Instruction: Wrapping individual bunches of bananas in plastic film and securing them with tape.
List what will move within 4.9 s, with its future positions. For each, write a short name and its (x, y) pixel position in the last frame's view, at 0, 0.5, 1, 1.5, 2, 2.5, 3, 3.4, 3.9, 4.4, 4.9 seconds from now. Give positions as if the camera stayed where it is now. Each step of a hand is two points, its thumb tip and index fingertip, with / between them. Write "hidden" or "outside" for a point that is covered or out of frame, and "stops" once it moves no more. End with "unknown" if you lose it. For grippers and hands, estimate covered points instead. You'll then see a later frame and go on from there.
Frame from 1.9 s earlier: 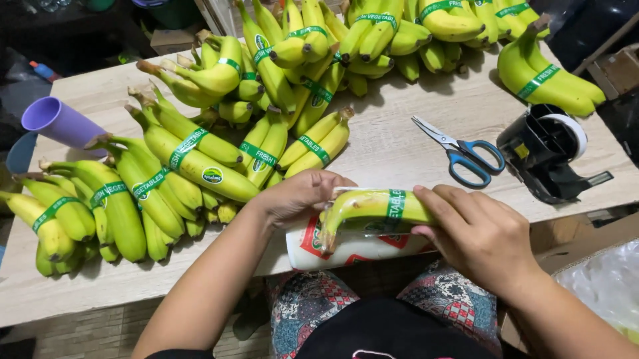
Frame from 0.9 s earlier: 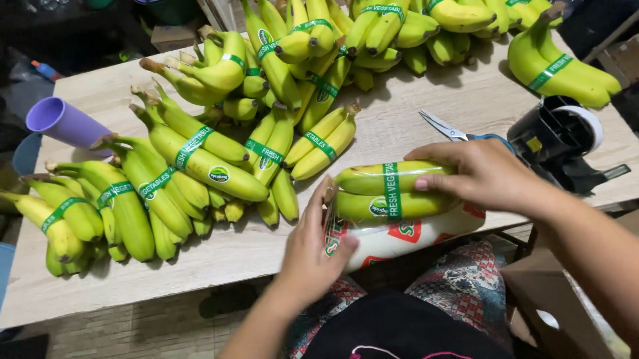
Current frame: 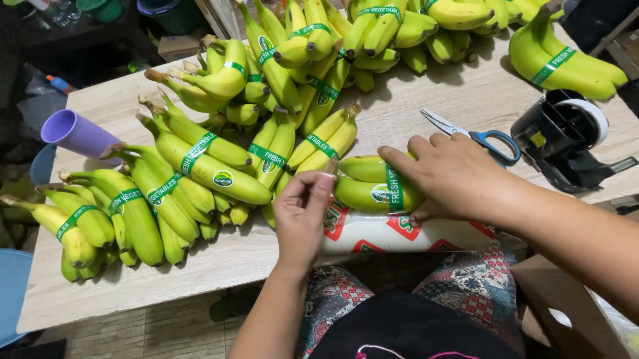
green-yellow banana pair with green band: (395, 186) (395, 183) (394, 205) (400, 194) (407, 188) (410, 182) (412, 164) (411, 156) (412, 151) (413, 148) (410, 137)
Bliss plastic film roll: (404, 231) (401, 227) (399, 234) (397, 241) (402, 228) (412, 215) stops
blue-handled scissors: (472, 137) (472, 137) (472, 137) (472, 137) (472, 137) (472, 137) (469, 140) (527, 156) (563, 215) (498, 202) (456, 193)
left hand: (328, 180)/(332, 179) (353, 240)/(318, 206) (346, 220)/(292, 183) (424, 290)/(431, 277) (414, 256)/(388, 230) (418, 174)/(451, 153) (393, 213)/(440, 131) (400, 208)/(438, 124) (404, 201)/(438, 116) (406, 201)/(435, 112) (404, 190)/(430, 97)
right hand: (416, 224)/(383, 149) (415, 217)/(384, 151) (418, 235)/(395, 200) (413, 206)/(387, 211) (424, 178)/(393, 201) (429, 156)/(412, 177) (482, 163)/(484, 133) (542, 181)/(528, 143) (579, 240)/(554, 193) (518, 219)/(496, 178) (468, 204)/(450, 170)

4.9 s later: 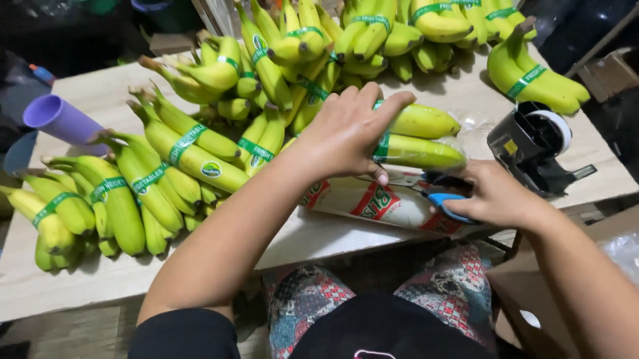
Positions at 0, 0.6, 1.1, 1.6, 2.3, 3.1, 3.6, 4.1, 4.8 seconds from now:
green-yellow banana pair with green band: (389, 134) (393, 105) (354, 92) (357, 135) (351, 159) (369, 185) (365, 186) (381, 195) (381, 223)
Bliss plastic film roll: (384, 203) (384, 203) (384, 203) (401, 194) (393, 184) stops
blue-handled scissors: (431, 189) (362, 182) (459, 153) stops
left hand: (383, 184)/(408, 97) (389, 169)/(415, 61) (370, 100)/(339, 82) (372, 133)/(341, 134) (382, 181)/(350, 141) (391, 206)/(367, 163) (386, 209)/(361, 170) (393, 220)/(370, 173) (392, 231)/(391, 195)
right hand: (442, 202)/(427, 169) (371, 191)/(349, 160) (472, 168)/(465, 146) (403, 215)/(387, 175) (383, 163)/(382, 172) (380, 179)/(391, 157) (389, 156)/(398, 148) (420, 127)/(414, 147) (382, 210)/(392, 157)

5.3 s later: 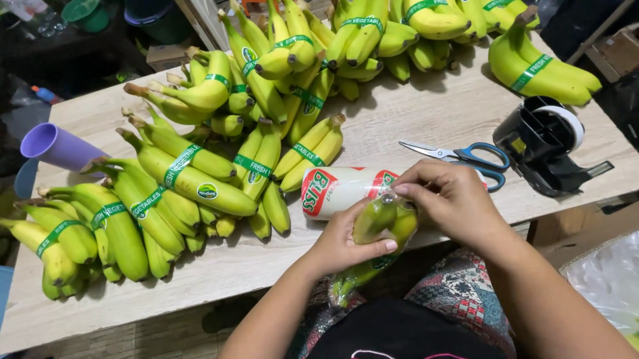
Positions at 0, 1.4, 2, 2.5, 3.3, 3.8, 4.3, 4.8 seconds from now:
green-yellow banana pair with green band: (377, 239) (369, 233) (362, 236) (364, 228) (366, 234) (370, 235) (370, 236) (377, 234)
left hand: (395, 244)/(394, 212) (386, 231)/(379, 193) (375, 218)/(367, 184) (373, 209)/(361, 178) (379, 213)/(370, 189) (382, 215)/(373, 188) (382, 216)/(373, 191) (386, 213)/(372, 187)
right hand: (399, 189)/(392, 188) (403, 169)/(391, 182) (360, 227)/(354, 202) (459, 191)/(460, 171) (615, 151)/(607, 152) (610, 177)/(606, 183) (614, 177)/(611, 179) outside

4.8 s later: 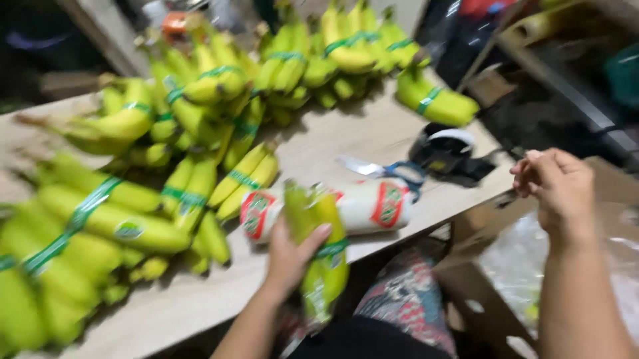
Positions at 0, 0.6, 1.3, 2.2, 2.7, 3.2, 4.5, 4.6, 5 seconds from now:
green-yellow banana pair with green band: (321, 249) (333, 246) (338, 249) (361, 201) (350, 240) (328, 257) (329, 270) (336, 271) (341, 281)
left hand: (328, 228)/(312, 205) (344, 228)/(323, 209) (343, 223)/(327, 203) (307, 245)/(328, 201) (364, 283)/(323, 216) (354, 289)/(346, 228) (343, 302)/(339, 239) (349, 303)/(343, 243) (344, 321)/(346, 245)
right hand: (530, 154)/(536, 175) (331, 193)/(339, 216) (361, 212)/(376, 218) (395, 236)/(408, 180) (335, 254)/(354, 209) (350, 248)/(347, 240) (345, 278)/(344, 259) (344, 259)/(350, 259) (360, 255)/(360, 254)

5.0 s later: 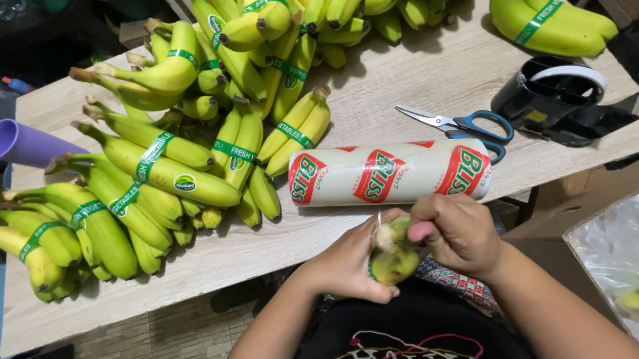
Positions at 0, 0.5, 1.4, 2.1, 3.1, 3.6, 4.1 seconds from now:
green-yellow banana pair with green band: (392, 254) (398, 284) (395, 276) (394, 280) (367, 254) (338, 251) (370, 238)
Bliss plastic film roll: (387, 174) (387, 174) (387, 174) (387, 174) (388, 178) (415, 94) (398, 50)
left hand: (393, 295)/(402, 212) (387, 321)/(413, 255) (386, 314)/(406, 278) (383, 317)/(400, 286) (352, 304)/(414, 229) (358, 276)/(362, 202) (370, 235)/(393, 208)
right hand: (418, 233)/(419, 229) (406, 248)/(404, 256) (402, 226)/(407, 239) (382, 220)/(386, 233) (386, 223)/(370, 161) (387, 148)/(444, 90) (363, 118)/(437, 59)

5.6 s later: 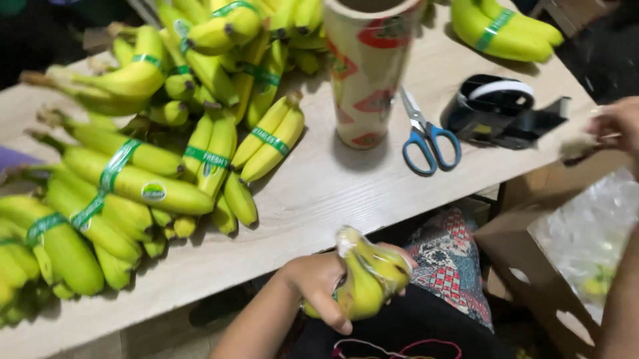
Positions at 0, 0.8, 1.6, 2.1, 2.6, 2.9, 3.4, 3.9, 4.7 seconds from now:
green-yellow banana pair with green band: (365, 280) (376, 298) (405, 327) (377, 276) (540, 235) outside (579, 248) (587, 244) hidden
Bliss plastic film roll: (366, 70) (366, 70) (366, 70) (366, 70) (366, 70) (366, 70) (366, 70) (366, 70) (366, 57)
small yellow banana pair with green band: (270, 140) (270, 140) (270, 140) (270, 140) (270, 140) (270, 140) (270, 140) (285, 134) (330, 192)
left hand: (346, 333)/(410, 273) (358, 339)/(395, 306) outside/(414, 350) (396, 309)/(422, 257) (521, 282)/(494, 193) (385, 245)/(388, 209) (332, 243)/(331, 212) (307, 154)/(281, 115) (328, 176)/(310, 152)
right hand: (591, 116)/(592, 118) (389, 281)/(423, 272) (397, 323)/(400, 312) (466, 222)/(407, 176) (574, 242)/(574, 207) outside (556, 236)/(584, 239) (584, 147)/(613, 140) (347, 124)/(386, 64)

